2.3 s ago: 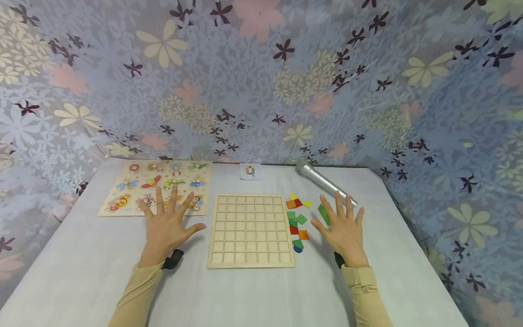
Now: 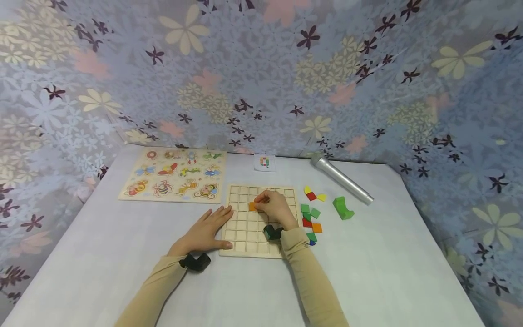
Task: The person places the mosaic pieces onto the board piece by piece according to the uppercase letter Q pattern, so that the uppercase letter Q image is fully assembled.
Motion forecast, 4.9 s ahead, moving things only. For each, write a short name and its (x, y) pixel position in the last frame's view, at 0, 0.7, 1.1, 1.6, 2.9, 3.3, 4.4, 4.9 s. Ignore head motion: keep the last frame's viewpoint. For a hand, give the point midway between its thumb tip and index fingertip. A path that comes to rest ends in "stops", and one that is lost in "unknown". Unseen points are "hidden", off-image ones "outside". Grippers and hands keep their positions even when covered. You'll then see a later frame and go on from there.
orange square tile: (317, 228) (317, 228) (317, 228) (317, 220) (252, 215) stops
yellow quarter-circle tile: (322, 197) (322, 197) (322, 197) (322, 197) (322, 197) (321, 198) (320, 201) (300, 187)
right hand: (262, 203) (305, 199) (324, 223) (319, 218) (265, 209) (311, 199) (325, 200) (305, 186)

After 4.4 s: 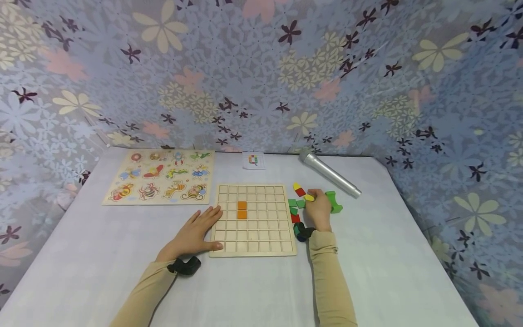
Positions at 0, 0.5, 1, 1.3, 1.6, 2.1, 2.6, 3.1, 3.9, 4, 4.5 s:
yellow quarter-circle tile: (309, 197) (289, 184) (242, 195) stops
yellow quarter-circle tile: (297, 186) (297, 186) (297, 186) (297, 186) (297, 186) (297, 186) (292, 190) (294, 195) (296, 195) (295, 195) (275, 197)
right hand: (315, 196) (293, 183) (251, 192) (246, 196) (247, 196) (301, 181) (299, 187) (296, 190) (301, 191) (300, 190) (281, 191)

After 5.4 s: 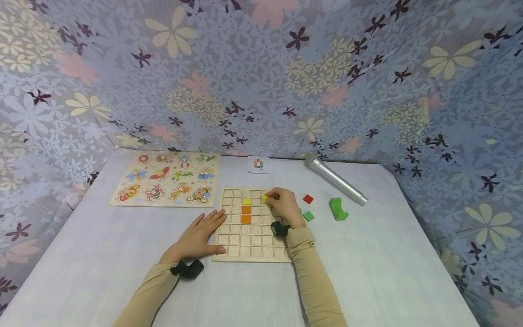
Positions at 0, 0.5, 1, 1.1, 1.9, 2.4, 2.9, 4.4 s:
red square tile: (308, 199) (308, 199) (309, 197) (309, 197) (273, 195) (256, 200) stops
right hand: (272, 197) (281, 192) (315, 196) (315, 197) (282, 192) (265, 197) (276, 193) (304, 213)

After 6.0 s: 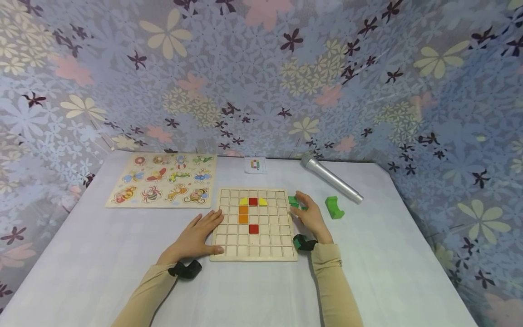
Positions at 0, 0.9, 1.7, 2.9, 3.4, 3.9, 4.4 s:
green square tile: (293, 200) (295, 204) (268, 206) (263, 209) stops
green square tile: (305, 211) (305, 211) (305, 211) (308, 204) (302, 208) (291, 204) (265, 218)
right hand: (297, 199) (299, 204) (277, 202) (307, 203) (306, 208) (297, 202) (274, 214)

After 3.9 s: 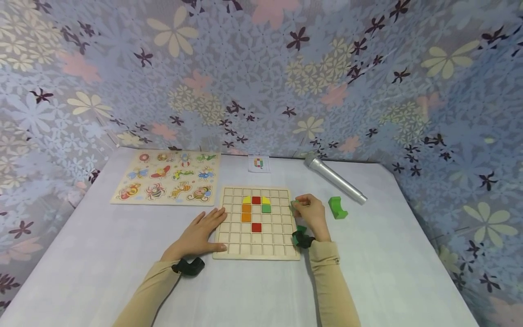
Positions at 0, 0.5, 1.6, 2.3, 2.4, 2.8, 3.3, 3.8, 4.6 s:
green square tile: (294, 203) (269, 217) stops
green quarter-circle tile: (301, 229) (301, 229) (301, 229) (302, 230) (302, 230) (300, 212) (281, 217) (270, 226) (266, 227)
right hand: (300, 201) (277, 213) (308, 217) (304, 228) (304, 229) (303, 213) (290, 215) (279, 222) (279, 218)

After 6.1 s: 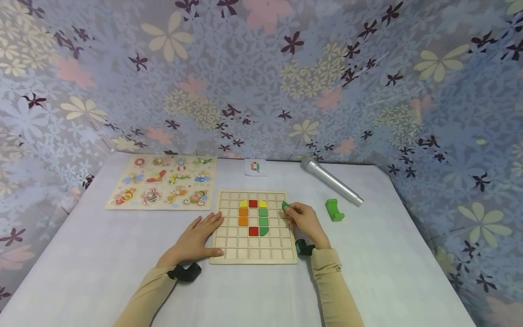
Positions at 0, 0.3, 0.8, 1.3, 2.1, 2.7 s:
green quarter-circle tile: (284, 206) (273, 207) (242, 227) stops
right hand: (293, 209) (280, 209) (252, 223) (253, 227) (298, 212) (309, 245)

